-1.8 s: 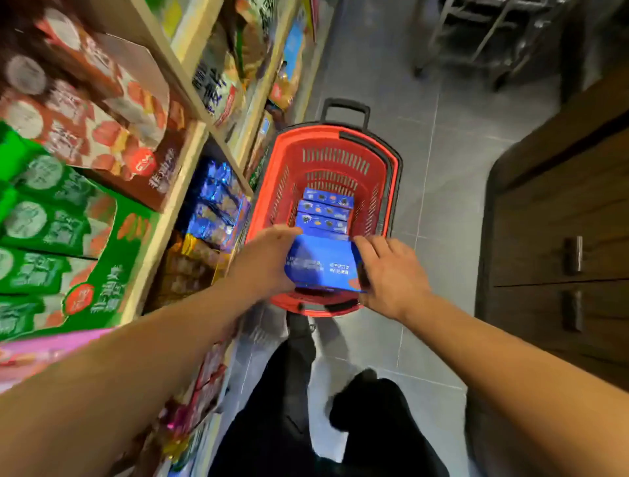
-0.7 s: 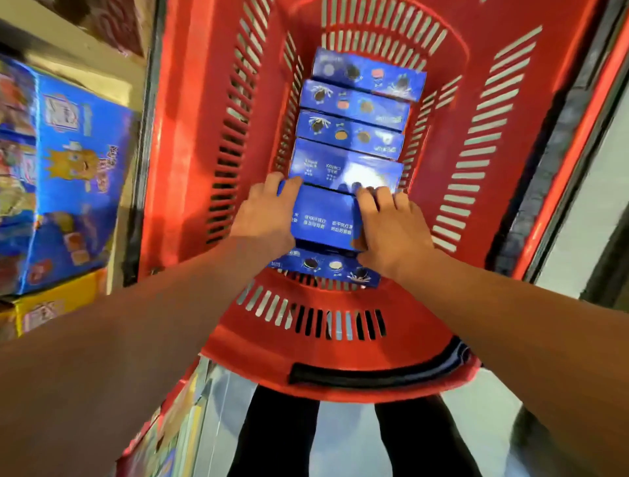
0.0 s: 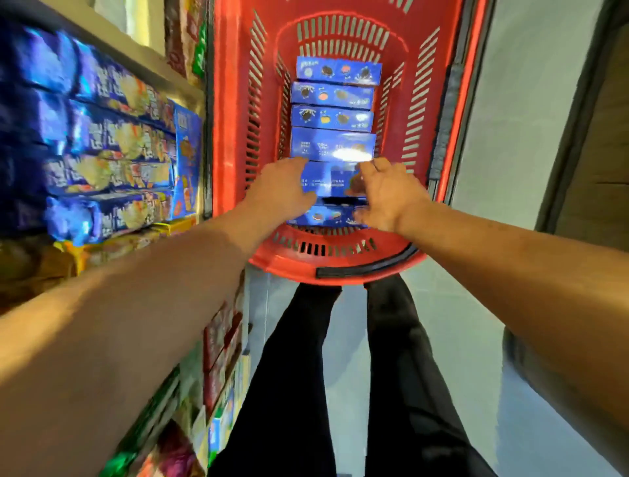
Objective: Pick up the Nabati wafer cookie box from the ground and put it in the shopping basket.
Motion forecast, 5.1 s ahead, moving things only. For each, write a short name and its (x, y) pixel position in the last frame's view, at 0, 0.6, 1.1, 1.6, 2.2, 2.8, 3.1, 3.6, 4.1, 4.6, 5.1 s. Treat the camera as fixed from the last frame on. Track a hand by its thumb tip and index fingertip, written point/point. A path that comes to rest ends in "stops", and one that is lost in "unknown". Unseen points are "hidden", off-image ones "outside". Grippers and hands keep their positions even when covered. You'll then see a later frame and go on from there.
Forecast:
left hand: (310, 192)/(301, 160) (595, 449)/(584, 336) outside outside outside outside outside outside outside outside outside
right hand: (351, 217)/(358, 171) outside outside outside outside outside outside outside outside outside outside

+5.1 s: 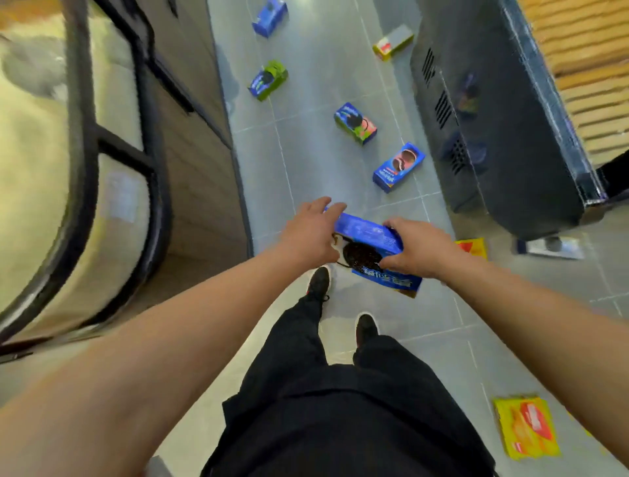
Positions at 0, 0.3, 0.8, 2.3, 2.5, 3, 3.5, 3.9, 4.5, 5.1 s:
blue and white coconut Oreo box: (375, 254) (332, 301) outside outside outside outside outside outside outside outside
left hand: (333, 251)/(340, 205) (292, 328)/(283, 297) outside outside outside outside outside outside outside outside
right hand: (379, 265)/(382, 232) (349, 318)/(324, 286) outside/(138, 410) outside outside outside outside outside outside outside

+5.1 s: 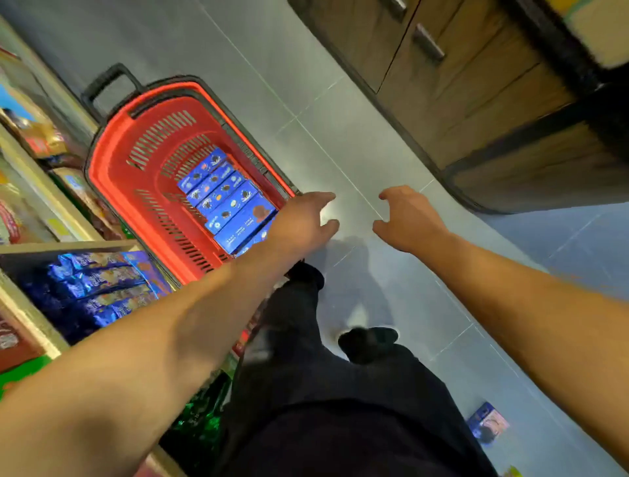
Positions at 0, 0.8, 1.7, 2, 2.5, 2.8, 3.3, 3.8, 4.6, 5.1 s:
left hand: (333, 220)/(331, 193) outside outside outside outside outside outside outside outside outside
right hand: (376, 219)/(383, 192) outside outside outside outside outside outside outside outside outside

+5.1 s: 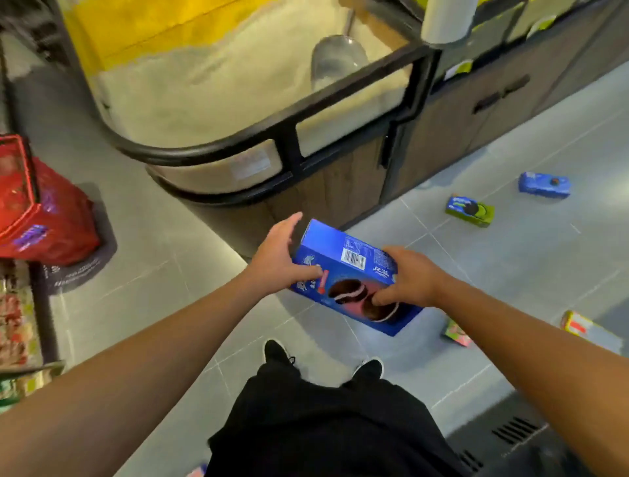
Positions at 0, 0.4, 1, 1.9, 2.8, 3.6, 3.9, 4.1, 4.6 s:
blue and pink strawberry Oreo cake box: (356, 278) (149, 255) outside outside outside (15, 221) (7, 217) outside outside
left hand: (323, 271)/(303, 216) (119, 314)/(126, 294) outside outside outside (7, 234)/(3, 223) outside outside outside
right hand: (371, 303)/(376, 264) (134, 290)/(154, 279) outside outside outside (31, 217)/(28, 207) (22, 213)/(20, 205) (3, 209)/(3, 201) outside

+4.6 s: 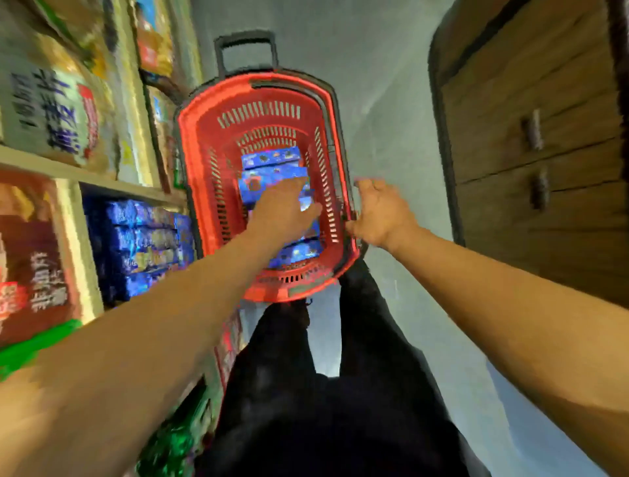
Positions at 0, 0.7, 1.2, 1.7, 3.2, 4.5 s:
left hand: (321, 206)/(303, 181) outside/(581, 468) outside outside outside outside
right hand: (344, 227)/(357, 189) outside outside outside outside outside

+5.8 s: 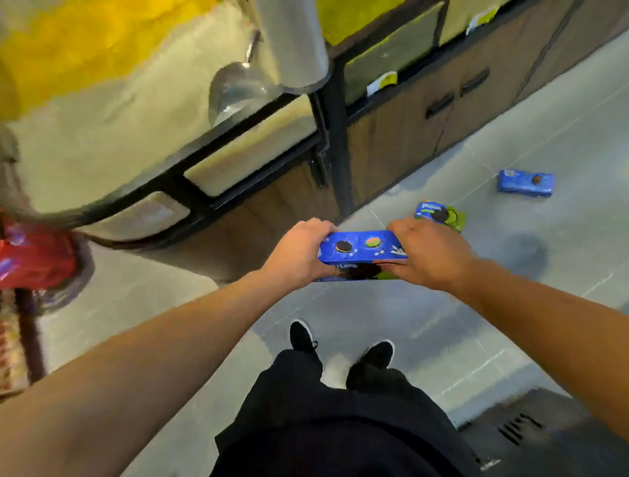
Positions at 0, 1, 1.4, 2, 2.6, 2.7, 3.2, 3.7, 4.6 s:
blue, green and pink Oreo box: (362, 254) outside outside outside outside outside outside outside outside
left hand: (344, 272)/(335, 242) outside outside outside outside outside outside outside outside
right hand: (377, 266)/(390, 238) outside outside outside outside outside outside outside outside

